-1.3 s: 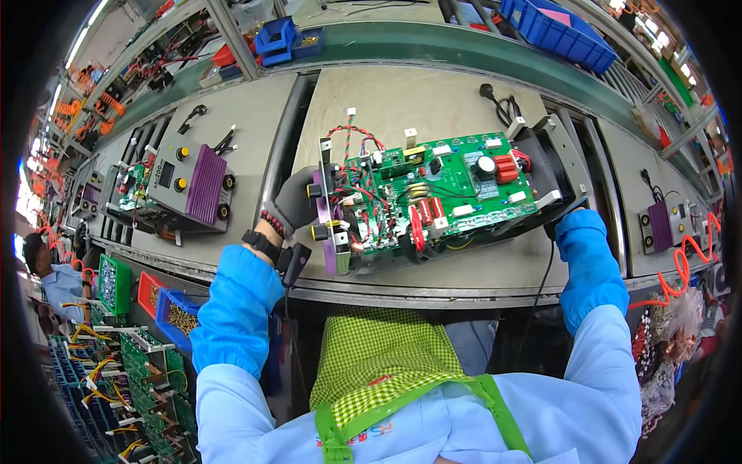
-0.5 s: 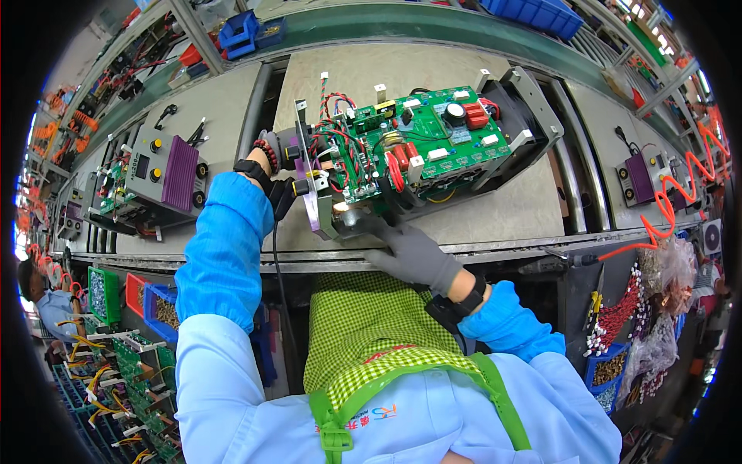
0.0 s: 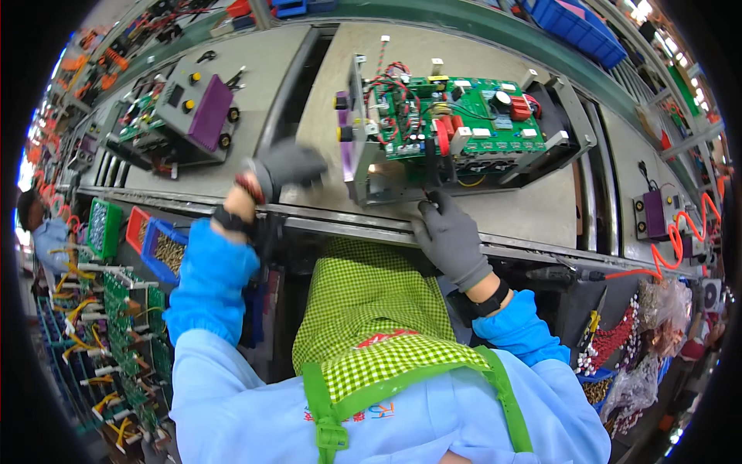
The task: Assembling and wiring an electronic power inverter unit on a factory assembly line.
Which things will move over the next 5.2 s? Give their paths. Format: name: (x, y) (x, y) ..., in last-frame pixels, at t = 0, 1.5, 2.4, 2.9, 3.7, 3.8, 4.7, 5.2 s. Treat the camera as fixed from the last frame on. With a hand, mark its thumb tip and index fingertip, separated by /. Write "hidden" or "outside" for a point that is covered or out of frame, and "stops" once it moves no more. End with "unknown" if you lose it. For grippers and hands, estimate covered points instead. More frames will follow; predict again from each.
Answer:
open inverter unit with purple front: (458, 133) (444, 129) (439, 126) (461, 120) stops
grey pneumatic screwdriver with orange hose: (554, 275) (554, 275) (554, 275) (554, 275) (601, 278) (618, 281) (486, 286) (473, 293)
left hand: (314, 181)/(318, 180) (411, 166)/(399, 161) (406, 168)/(394, 166) (365, 200)/(343, 184) (177, 241)/(175, 236) (178, 240)/(176, 235) (177, 237)/(173, 237) (236, 196)/(247, 193)
right hand: (417, 228)/(424, 209) (501, 182)/(523, 167) (497, 182)/(522, 165) (520, 208)/(536, 180) (605, 309)/(612, 286) (610, 309)/(616, 279) (495, 328)/(483, 300) (483, 339)/(472, 309)

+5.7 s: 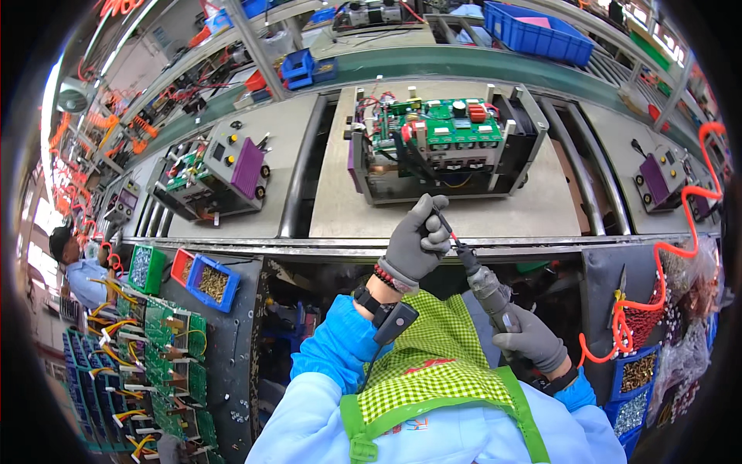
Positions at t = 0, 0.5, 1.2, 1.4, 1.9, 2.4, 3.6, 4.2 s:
grey pneumatic screwdriver with orange hose: (490, 296) (492, 298) (524, 293) (523, 296) (518, 294) (514, 292) (513, 258) (502, 278)
yellow ground wire: (457, 183) (457, 183) (475, 198) (480, 200) (472, 190) (472, 190) hidden hidden
left hand: (423, 197)/(443, 202) (448, 211)/(460, 216) (469, 213)/(467, 211) (483, 217)/(478, 222) (481, 193)/(485, 202) (482, 196)/(483, 202) (489, 188)/(481, 186) (486, 196)/(481, 192)
right hand: (496, 342)/(489, 318) (497, 340)/(491, 333) (522, 336)/(516, 328) (520, 338)/(514, 329) (514, 334)/(509, 329) (508, 327)/(506, 325) (513, 276)/(502, 291) (507, 307)/(503, 310)

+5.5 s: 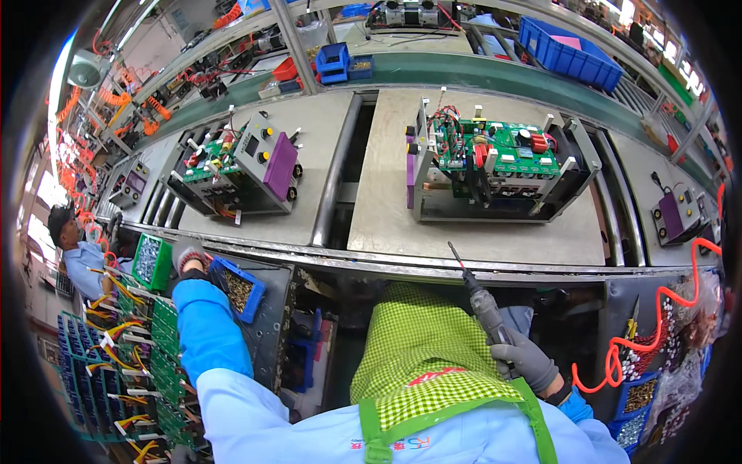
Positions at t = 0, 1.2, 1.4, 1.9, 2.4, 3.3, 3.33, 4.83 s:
grey pneumatic screwdriver with orange hose: (487, 316) (485, 314) (490, 312) (493, 308) (495, 311) (495, 314) (493, 314) (449, 287)
left hand: (198, 244)/(192, 245) (440, 223)/(452, 226) (449, 223)/(461, 230) (454, 218)/(465, 224) (457, 220)/(469, 228) (439, 225)/(443, 226) (438, 225)/(442, 225) (435, 207)/(428, 207)
right hand: (493, 349)/(492, 347) (496, 351)/(485, 348) (496, 351)/(489, 347) (496, 344)/(490, 341) (500, 348)/(490, 341) (502, 348)/(492, 341) (499, 349)/(489, 341) (448, 306)/(441, 315)

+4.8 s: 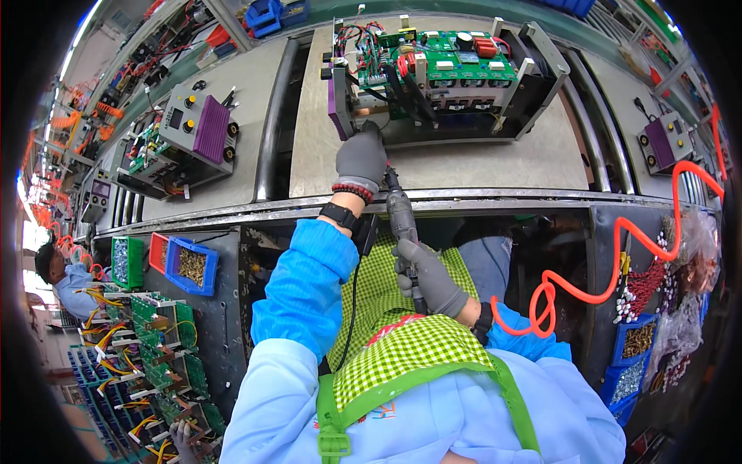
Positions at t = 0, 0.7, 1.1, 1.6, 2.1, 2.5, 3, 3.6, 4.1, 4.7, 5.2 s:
open inverter unit with purple front: (441, 84) (441, 84) (446, 81) (622, 108) (682, 155) stops
open inverter unit with purple front: (177, 145) (177, 145) (177, 145) (177, 145) (177, 145) (173, 146) (221, 134) (462, 90) stops
grey pallet board: (436, 114) (436, 114) (452, 117) (611, 135) (662, 144) stops
grey pallet board: (211, 139) (211, 139) (211, 139) (211, 139) (211, 139) (218, 132) (247, 144) (428, 114) stops
grey pneumatic screwdriver with orange hose: (402, 223) (418, 231) (481, 269) (524, 268) (562, 265) (516, 241) (434, 226) (446, 252) (450, 258) (458, 260) (456, 262)
left hand: (379, 137)/(372, 138) (375, 152)/(371, 143) (312, 184)/(287, 188) (453, 174)/(423, 180) (516, 151)/(505, 145) (221, 145)/(210, 147) (315, 159)/(291, 140) (198, 266)/(201, 270) (200, 266)/(197, 267) (170, 223)/(170, 221) (376, 153)/(392, 156)
right hand: (402, 245)/(398, 255) (421, 273)/(423, 272) (486, 315)/(485, 305) (521, 316)/(515, 305) (556, 308)/(547, 293) (523, 282)/(511, 272) (453, 274)/(443, 257) (466, 297)/(454, 281) (464, 301)/(455, 288) (469, 303)/(462, 294) (469, 312)/(461, 291)

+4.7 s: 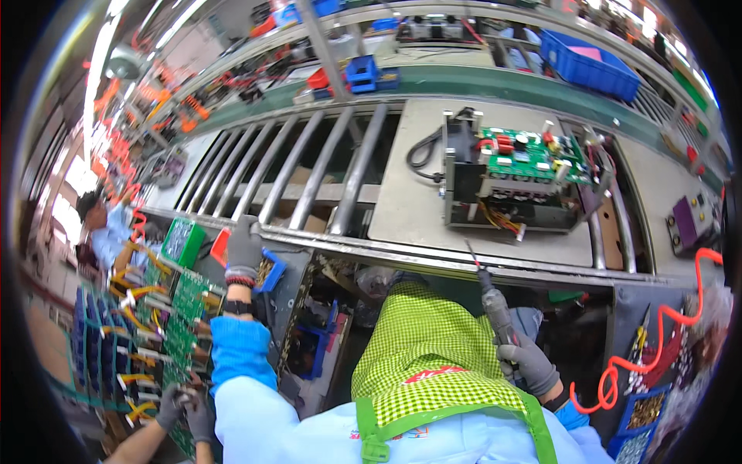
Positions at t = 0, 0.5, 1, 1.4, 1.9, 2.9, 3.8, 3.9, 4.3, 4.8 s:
open inverter unit with purple front: (524, 176) (524, 176) (524, 176) (524, 176) (524, 176) (521, 178) (495, 167) stops
grey pneumatic screwdriver with orange hose: (499, 316) (499, 313) (500, 313) (496, 304) (493, 293) (488, 288) (598, 304) (598, 303) (605, 295) (605, 295)
yellow-handled pliers: (639, 339) (639, 339) (639, 339) (639, 339) (639, 339) (639, 339) hidden hidden hidden (671, 333)
yellow and red wire harness with white connector: (501, 218) (501, 218) (501, 218) (501, 218) (501, 218) (501, 218) hidden hidden hidden (465, 205)
left hand: (257, 222)/(256, 221) (451, 216)/(461, 222) (465, 223)/(473, 237) (474, 230)/(477, 240) (464, 221)/(479, 202) (466, 199)/(475, 200) (477, 229)/(498, 221) (483, 232)/(503, 223) (462, 239)/(473, 238) (471, 223)/(468, 226)
right hand: (502, 351)/(497, 345) (502, 355)/(497, 340) (499, 352)/(497, 344) (491, 331)/(492, 338) (498, 311)/(484, 321) (481, 324)/(484, 322) (602, 291)/(608, 285) (603, 288)/(607, 284) (624, 324)/(633, 321) (661, 343)/(662, 348)

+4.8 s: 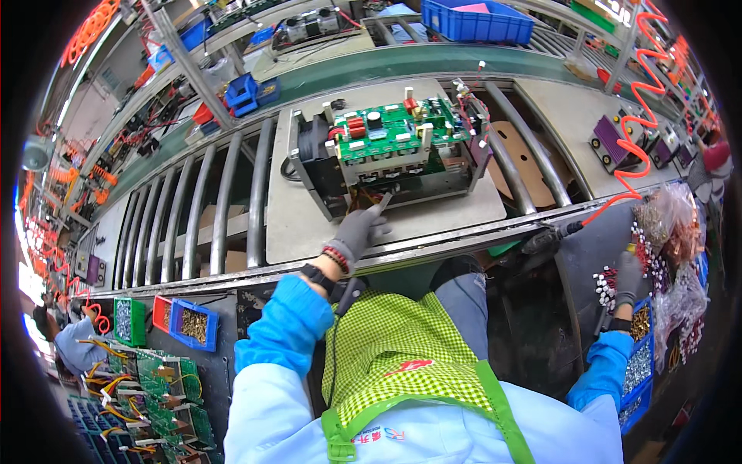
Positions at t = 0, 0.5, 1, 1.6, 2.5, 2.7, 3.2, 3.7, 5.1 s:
yellow-handled pliers: (632, 247) (527, 242) (413, 200) (405, 199) (429, 193) (424, 193) stops
left hand: (382, 213)/(382, 216) (392, 194)/(373, 204) (362, 206)/(370, 209) (364, 204)/(374, 209) (374, 196)/(376, 188) (374, 195)/(374, 187) (374, 197)/(374, 191) (370, 204)/(368, 198) (373, 208)/(369, 206)
right hand: (625, 259)/(628, 263) (540, 262)/(538, 245) (431, 219)/(429, 205) (428, 211)/(427, 200) (455, 209)/(450, 199) (448, 204)/(445, 196) (448, 201)/(445, 195) (446, 195)/(444, 190) (443, 203)/(447, 195)

